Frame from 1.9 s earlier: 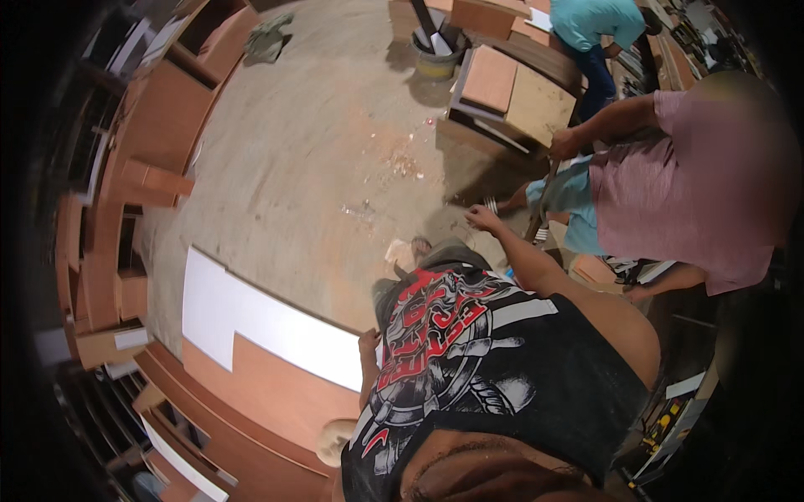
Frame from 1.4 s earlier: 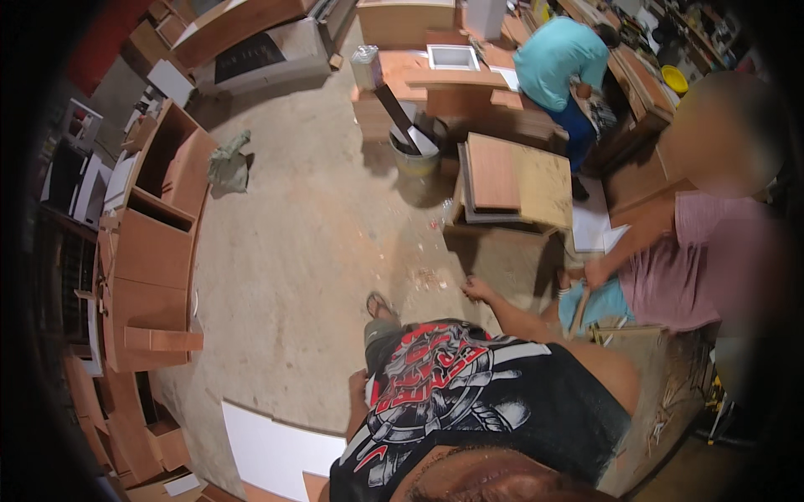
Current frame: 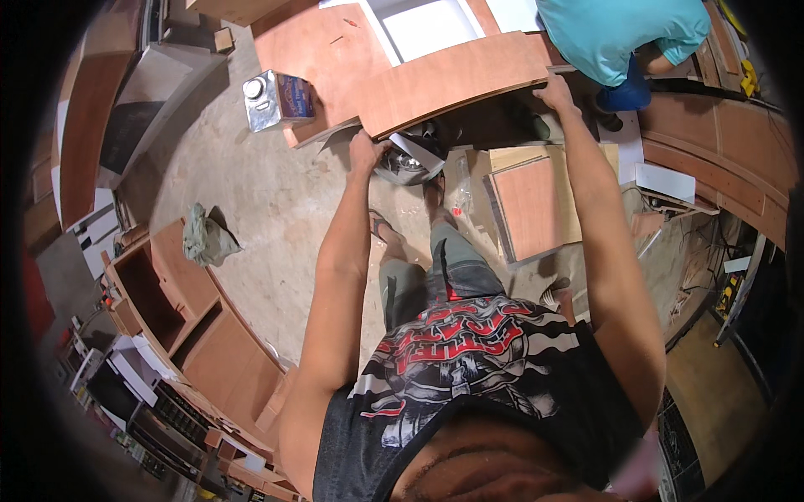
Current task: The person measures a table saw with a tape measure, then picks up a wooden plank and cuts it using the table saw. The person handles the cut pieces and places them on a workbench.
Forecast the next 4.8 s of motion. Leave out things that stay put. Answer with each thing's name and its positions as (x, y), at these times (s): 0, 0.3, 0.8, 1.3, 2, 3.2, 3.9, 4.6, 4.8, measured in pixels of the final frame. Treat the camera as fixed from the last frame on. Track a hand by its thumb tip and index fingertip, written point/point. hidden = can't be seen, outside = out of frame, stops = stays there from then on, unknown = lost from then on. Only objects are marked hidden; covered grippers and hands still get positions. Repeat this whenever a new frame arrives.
thick layered plywood board: (452, 78) (452, 77) (463, 75) (457, 78) (458, 82) (454, 80) (427, 75) (426, 58) (407, 49)
left hand: (390, 144)/(371, 137) (385, 140)/(373, 136) (383, 140)/(365, 143) (379, 143)/(365, 143) (380, 141)/(368, 144) (363, 125)/(360, 130) (356, 95)/(350, 107) (336, 90)/(339, 92) (320, 89)/(313, 82)
right hand: (534, 91)/(544, 77) (540, 90)/(545, 79) (541, 88)/(550, 83) (541, 88)/(552, 86) (540, 90)/(552, 87) (522, 74)/(530, 76) (494, 62)/(496, 58) (501, 38)/(510, 36) (500, 33)/(508, 26)

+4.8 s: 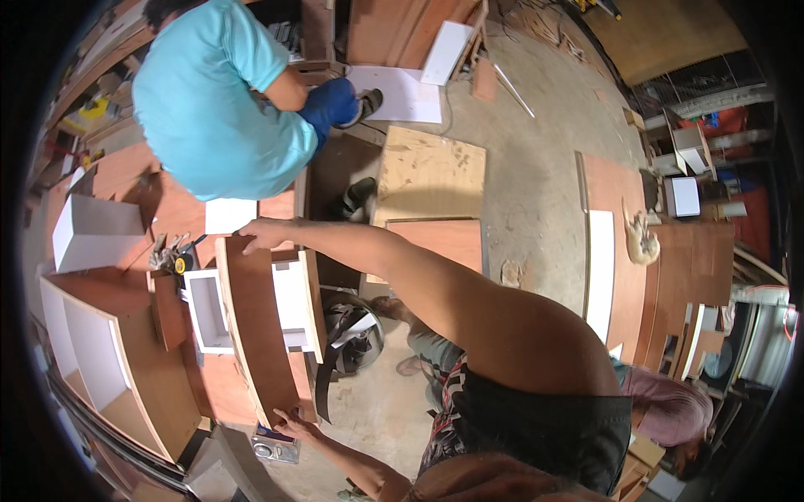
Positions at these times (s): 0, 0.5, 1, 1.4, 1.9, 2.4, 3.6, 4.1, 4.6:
thick layered plywood board: (255, 329) (268, 327) (264, 327) (263, 335) (264, 339) (264, 342) (275, 356) stops
left hand: (277, 409)/(270, 408) (301, 402)/(288, 406) (291, 406)/(299, 400) (280, 403)/(293, 400) (284, 403)/(294, 403) (284, 407)/(294, 406) (373, 391)/(376, 391) (454, 408)/(457, 401) (459, 420)/(461, 414)
right hand: (248, 256)/(242, 237) (266, 253)/(254, 240) (255, 247)/(253, 239) (245, 241)/(254, 229) (243, 241)/(254, 229) (244, 242)/(255, 231) (341, 251)/(348, 253) (348, 327)/(345, 323) (367, 395)/(371, 382)

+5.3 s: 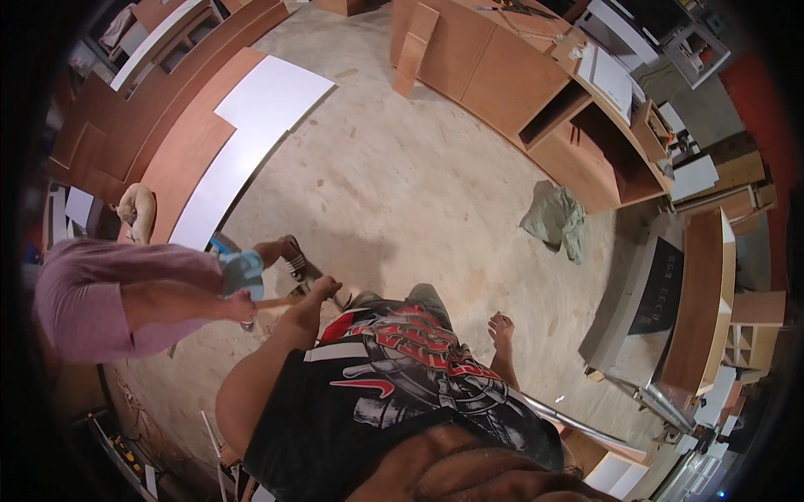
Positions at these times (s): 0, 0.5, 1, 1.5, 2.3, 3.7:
shorter reddish plywood plank: (421, 28) (421, 28) (421, 28) (419, 32) (317, 18) (114, 194)
longer reddish plywood plank: (407, 70) (407, 70) (407, 70) (404, 78) (349, 66) (137, 213)
left hand: (341, 285)/(336, 291) (363, 191)/(360, 198) (326, 172)/(325, 182) (332, 164)/(335, 178) (358, 153)/(362, 165) (93, 205)/(94, 213)
right hand: (498, 312)/(495, 315) (474, 218)/(476, 224) (426, 88)/(432, 91) (418, 69)/(429, 66) (344, 45)/(343, 42) (162, 150)/(164, 162)

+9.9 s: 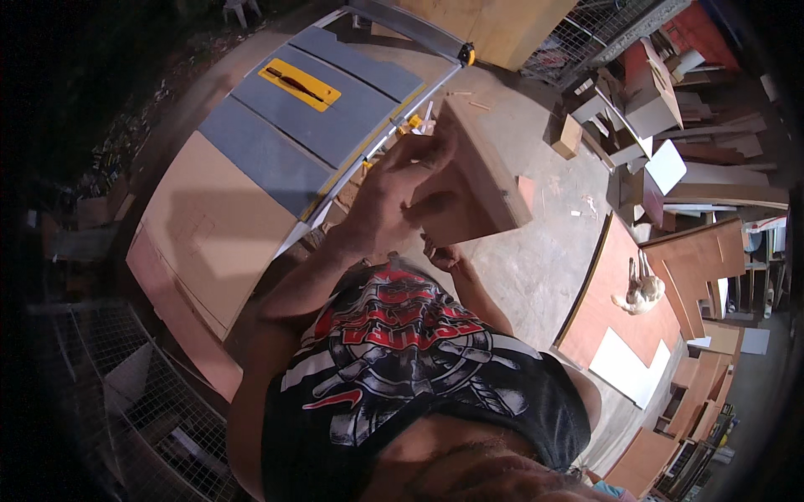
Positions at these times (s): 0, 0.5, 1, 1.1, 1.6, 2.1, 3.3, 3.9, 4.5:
shorter reddish plywood plank: (467, 186) (449, 109) (414, 81) (403, 99) (391, 81) (395, 81) (383, 86) stops
left hand: (453, 204)/(461, 140) (367, 151)/(365, 166) (359, 103)/(349, 125) (366, 104)/(354, 120) (371, 137)/(344, 132) (358, 138)/(348, 131) (358, 203)/(360, 203) (332, 194)/(334, 193) (329, 193)/(332, 193)
right hand: (442, 233)/(426, 230) (404, 194)/(384, 203) (461, 82)/(439, 85) (447, 81)/(432, 89) (429, 60)/(410, 73) (435, 74)/(447, 74) (400, 67)/(391, 56) stops

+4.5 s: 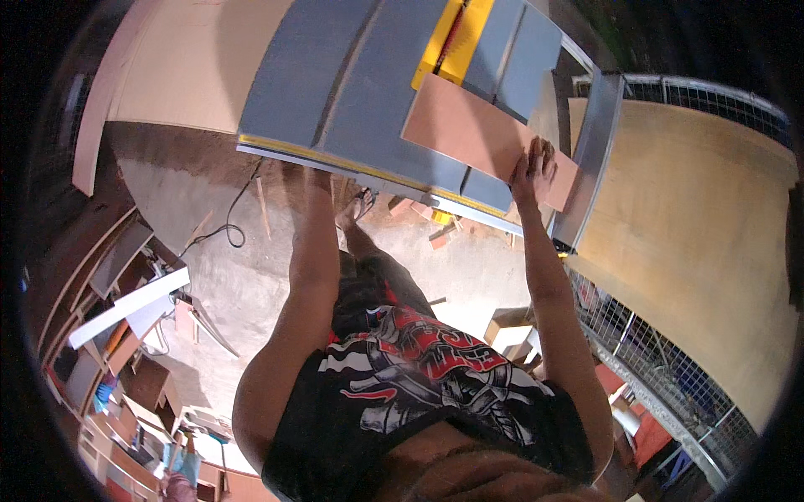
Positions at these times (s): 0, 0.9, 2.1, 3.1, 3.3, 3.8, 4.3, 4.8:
shorter reddish plywood plank: (490, 138) (498, 148) (494, 142) (499, 132) (501, 126) (502, 119) (507, 109) (511, 100)
left hand: (320, 122)/(325, 122) (383, 146)/(387, 137) (393, 133)/(396, 127) (397, 120)/(401, 116) (400, 113)/(404, 109) (400, 105)/(406, 101) (406, 93)/(409, 88) (413, 82)/(416, 76)
right hand: (523, 156)/(538, 139) (522, 154)/(537, 139) (521, 154)/(532, 137) (527, 148)/(540, 131) (529, 143)/(541, 126) (531, 136)/(543, 120) (535, 126)/(546, 112) (538, 118)/(548, 103)

